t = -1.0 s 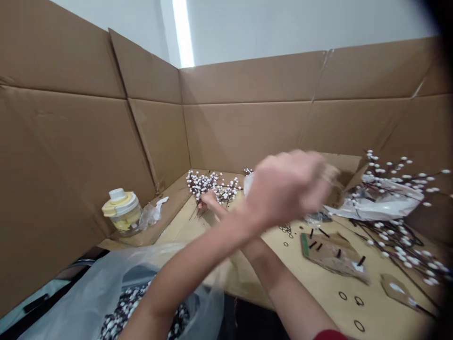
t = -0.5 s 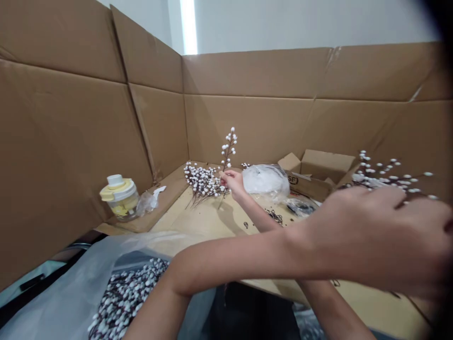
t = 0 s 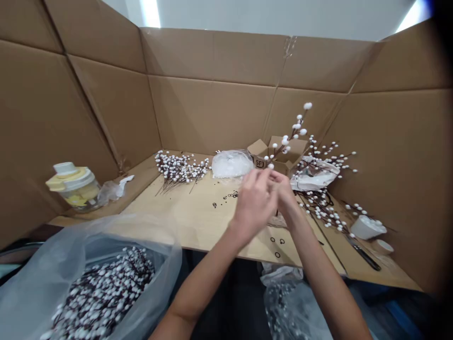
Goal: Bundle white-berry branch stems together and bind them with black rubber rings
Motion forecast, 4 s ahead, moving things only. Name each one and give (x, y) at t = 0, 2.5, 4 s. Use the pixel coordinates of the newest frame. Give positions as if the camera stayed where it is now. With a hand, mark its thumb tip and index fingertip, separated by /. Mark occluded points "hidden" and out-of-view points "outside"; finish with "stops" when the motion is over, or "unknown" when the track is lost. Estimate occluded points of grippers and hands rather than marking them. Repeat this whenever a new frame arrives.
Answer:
bunch of white-berry stems: (287, 142) (197, 176) (223, 179)
left hand: (277, 187)/(275, 173) (206, 212)/(209, 207) (219, 223)/(226, 224)
right hand: (256, 177)/(255, 178) (201, 176)/(201, 182) (221, 218)/(222, 216)

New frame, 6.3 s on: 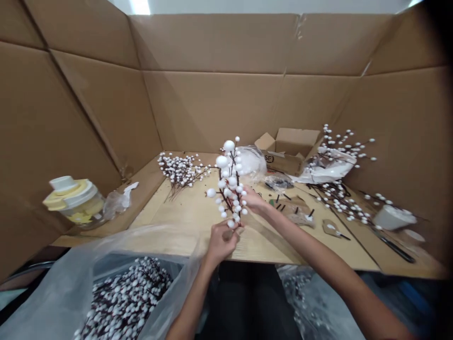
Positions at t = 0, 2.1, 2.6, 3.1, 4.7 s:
bunch of white-berry stems: (229, 186) (237, 187) (227, 191) (217, 181) (227, 181)
white-berry stem: hidden hidden hidden (216, 159) (236, 173)
left hand: (240, 229)/(245, 228) (238, 237)/(247, 236) (235, 234)/(238, 240) (239, 229)/(241, 229) (244, 232)/(246, 232)

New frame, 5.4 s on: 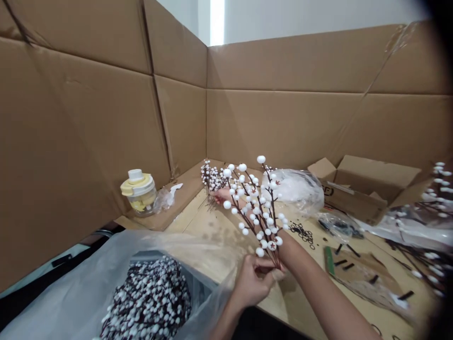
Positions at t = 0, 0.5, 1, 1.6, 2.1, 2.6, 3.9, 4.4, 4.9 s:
bunch of white-berry stems: (256, 208) (255, 199) (274, 207) (272, 207) (267, 204) (266, 205) (267, 202) (273, 210) (255, 202)
white-berry stem: hidden (303, 189) (309, 207) (294, 208) (290, 210) (288, 211) hidden hidden hidden
left hand: (285, 272)/(287, 273) (290, 268)/(285, 269) (299, 279)/(292, 279) (299, 278)/(293, 277) (294, 276)/(292, 273) (290, 275)/(291, 280) (291, 275)/(288, 270) (293, 284)/(293, 281) (285, 268)/(282, 263)

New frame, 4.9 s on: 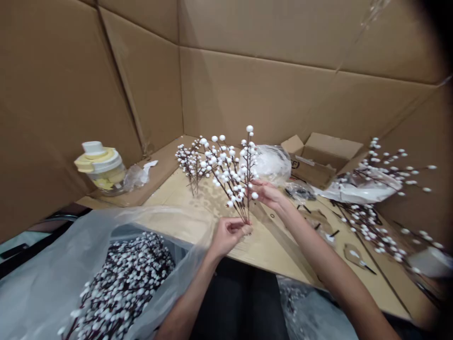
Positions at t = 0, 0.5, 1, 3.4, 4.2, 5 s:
bunch of white-berry stems: (230, 177) (241, 178) (240, 179) (225, 177) (238, 179) (235, 178)
white-berry stem: (249, 168) (273, 172) (263, 174) hidden hidden hidden
white-berry stem: hidden hidden hidden (242, 152) (263, 175) (254, 178)
right hand: (247, 181)/(246, 185) (259, 208)/(259, 204) (255, 210)/(255, 203) (238, 171)/(237, 175) (254, 215)/(253, 212) (246, 218)/(247, 210)

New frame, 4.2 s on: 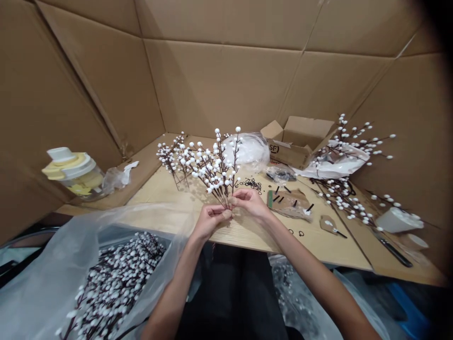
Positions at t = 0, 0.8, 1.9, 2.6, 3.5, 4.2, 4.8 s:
bunch of white-berry stems: (212, 170) (211, 169) (146, 169) (205, 156) (195, 154) (104, 165) (153, 157)
white-berry stem: hidden hidden (197, 148) (244, 135) (226, 139) hidden hidden
white-berry stem: hidden hidden hidden hidden hidden (201, 166) (197, 146)
left hand: (234, 213)/(233, 214) (234, 218)/(232, 217) (185, 212)/(186, 208) (235, 219)/(233, 214) (230, 220)/(229, 213) (170, 218)/(168, 213) (198, 216)/(199, 211)
right hand: (228, 201)/(231, 199) (225, 205)/(226, 198) (201, 165)/(199, 170) (230, 202)/(232, 193) (221, 202)/(227, 184) (193, 177)/(197, 182) (196, 200)/(200, 193)

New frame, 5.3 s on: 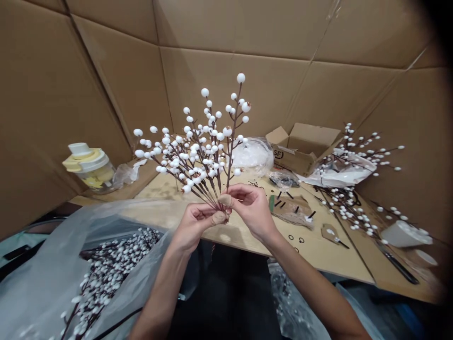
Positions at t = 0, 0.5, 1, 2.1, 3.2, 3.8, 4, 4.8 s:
bunch of white-berry stems: (193, 154) (190, 154) (190, 161) (176, 157) (103, 161) (109, 161) (124, 160) (187, 152)
white-berry stem: (234, 134) (223, 145) (222, 153) (210, 154) hidden hidden hidden hidden
white-berry stem: hidden hidden hidden hidden (212, 163) (212, 161) (212, 164) (235, 138)
left hand: (227, 218)/(227, 212) (223, 219)/(223, 214) (218, 218)/(218, 216) (214, 224)/(215, 220) (169, 210)/(168, 207) (168, 210)/(169, 206) (176, 209)/(177, 205) (221, 217)/(222, 214)
right hand: (219, 199)/(222, 196) (216, 204)/(220, 200) (210, 204)/(219, 202) (201, 212)/(198, 207) (189, 167)/(194, 170) (203, 173)/(206, 178) (210, 178)/(214, 181) (215, 202)/(223, 193)

